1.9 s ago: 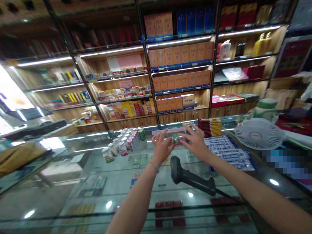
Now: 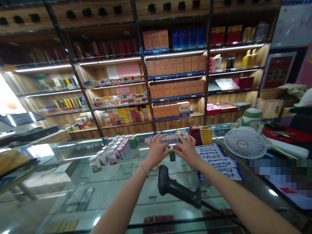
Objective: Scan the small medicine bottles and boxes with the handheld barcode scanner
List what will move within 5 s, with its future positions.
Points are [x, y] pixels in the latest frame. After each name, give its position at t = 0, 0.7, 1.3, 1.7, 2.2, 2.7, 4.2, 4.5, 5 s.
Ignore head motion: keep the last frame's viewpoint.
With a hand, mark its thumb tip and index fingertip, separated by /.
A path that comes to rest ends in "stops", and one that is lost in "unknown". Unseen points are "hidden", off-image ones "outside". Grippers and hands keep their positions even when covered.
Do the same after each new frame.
small green bottle: [172, 153] [179, 137] [180, 140] [180, 140] [180, 141] [181, 141] hidden hidden [180, 144]
left hand: [170, 151]/[170, 149] [178, 134]/[176, 134] [179, 137]/[178, 137] [178, 140]/[179, 136] [177, 141]/[178, 135] [178, 141]/[178, 135] [147, 138]/[145, 125] [133, 139]/[131, 126] [115, 145]/[113, 133]
right hand: [174, 149]/[175, 149] [180, 135]/[181, 134] [182, 137]/[182, 137] [183, 137]/[182, 136] [182, 137]/[182, 136] [183, 137]/[182, 135] [165, 136]/[164, 128] [154, 138]/[153, 128] [137, 142]/[136, 133]

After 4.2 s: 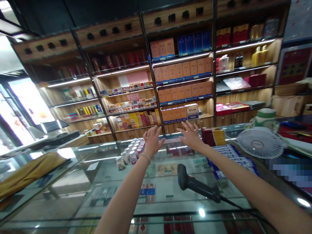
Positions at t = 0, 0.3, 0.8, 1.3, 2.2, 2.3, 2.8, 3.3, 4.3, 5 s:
small green bottle: [150, 144] [150, 144] [150, 144] [150, 144] [150, 146] [150, 146] [152, 148] [160, 152] [181, 146] [184, 147]
left hand: [164, 138]/[161, 127] [152, 139]/[149, 128] [137, 145]/[134, 135] [144, 148]/[144, 138] [146, 147]/[147, 145] [146, 146]/[147, 145] [149, 149]/[148, 148] [156, 150]/[156, 148] [178, 144]/[178, 142] [181, 147]/[181, 145]
right hand: [180, 136]/[178, 129] [170, 138]/[168, 130] [155, 142]/[153, 134] [152, 146]/[150, 136] [151, 146]/[150, 143] [151, 146]/[150, 143] [152, 148]/[152, 146] [160, 149]/[160, 148] [183, 143]/[182, 141] [186, 146]/[185, 144]

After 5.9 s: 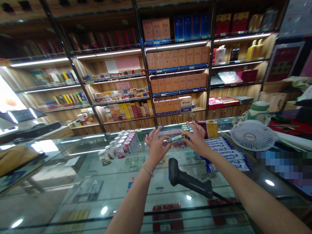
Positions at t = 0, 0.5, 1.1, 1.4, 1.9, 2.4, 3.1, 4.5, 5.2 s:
black handheld barcode scanner: [187, 179] [187, 179] [187, 179] [187, 179] [183, 172] [184, 169] [189, 168] [182, 170] [186, 178]
right hand: [184, 139]/[182, 136] [184, 140]/[182, 136] [181, 155]/[178, 140] [178, 176]/[178, 156] [177, 182]/[182, 171] [185, 181]/[183, 170] [190, 182]/[189, 168] [183, 176]/[185, 166] [178, 191]/[180, 169]

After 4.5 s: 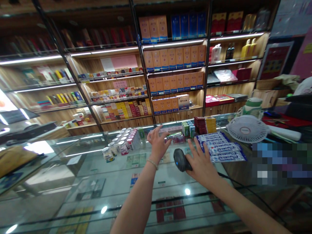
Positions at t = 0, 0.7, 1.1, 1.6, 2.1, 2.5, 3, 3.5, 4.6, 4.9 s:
black handheld barcode scanner: [184, 162] [189, 170] stops
small green bottle: [175, 135] [174, 136] [174, 136] [175, 135] [172, 133] [174, 135] [179, 136] [185, 137] [188, 132] [188, 132]
left hand: [169, 139]/[169, 135] [170, 140]/[170, 136] [170, 140]/[170, 136] [170, 139]/[169, 135] [170, 138]/[169, 135] [174, 141]/[172, 138] [177, 141]/[175, 138] [180, 139]/[178, 136] [185, 133]/[185, 131] [185, 132]/[185, 131]
right hand: [185, 167]/[187, 159] [182, 181]/[182, 161] [182, 169]/[183, 159] [184, 142]/[182, 134] [183, 137]/[178, 130] [182, 136]/[176, 132] [183, 135]/[182, 133] [187, 136]/[187, 134] [190, 129]/[189, 128] [190, 129]/[189, 128]

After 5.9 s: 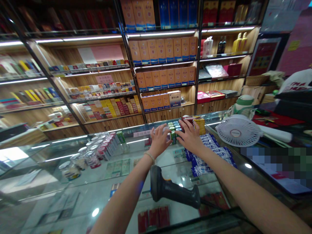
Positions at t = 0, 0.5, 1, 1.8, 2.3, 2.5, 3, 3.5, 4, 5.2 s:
small green bottle: [120, 137] [120, 137] [120, 137] [120, 137] [120, 137] [120, 137] [120, 137] [120, 137] [122, 141] [131, 148]
left hand: [170, 140]/[170, 133] [170, 139]/[171, 131] [170, 140]/[169, 125] [149, 139]/[148, 125] [121, 139]/[122, 126] [113, 132]/[113, 122] [107, 130]/[106, 121] [110, 139]/[113, 133] [116, 144]/[117, 139] [125, 148]/[124, 146]
right hand: [177, 138]/[176, 134] [178, 137]/[176, 132] [177, 138]/[175, 126] [165, 136]/[162, 124] [144, 139]/[142, 127] [138, 139]/[135, 127] [130, 137]/[128, 127] [125, 141]/[120, 131] [122, 141]/[122, 136] [130, 145]/[131, 143]

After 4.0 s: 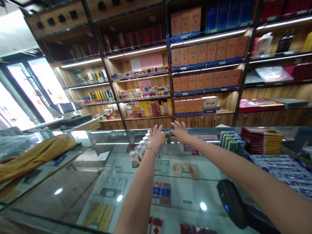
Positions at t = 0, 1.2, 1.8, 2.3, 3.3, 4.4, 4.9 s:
small green bottle: [168, 138] [183, 146] [207, 148] [221, 150] [225, 145] [223, 147] [220, 146]
left hand: [167, 139]/[167, 135] [182, 145]/[181, 143] [210, 144]/[207, 141] [225, 147]/[223, 144] [223, 155]/[221, 151] [218, 152]/[218, 147] [216, 152]/[214, 146]
right hand: [171, 138]/[170, 133] [186, 143]/[186, 141] [214, 142]/[212, 140] [232, 145]/[229, 143] [244, 145]/[237, 141] [244, 153]/[239, 139] [245, 206]/[242, 170]

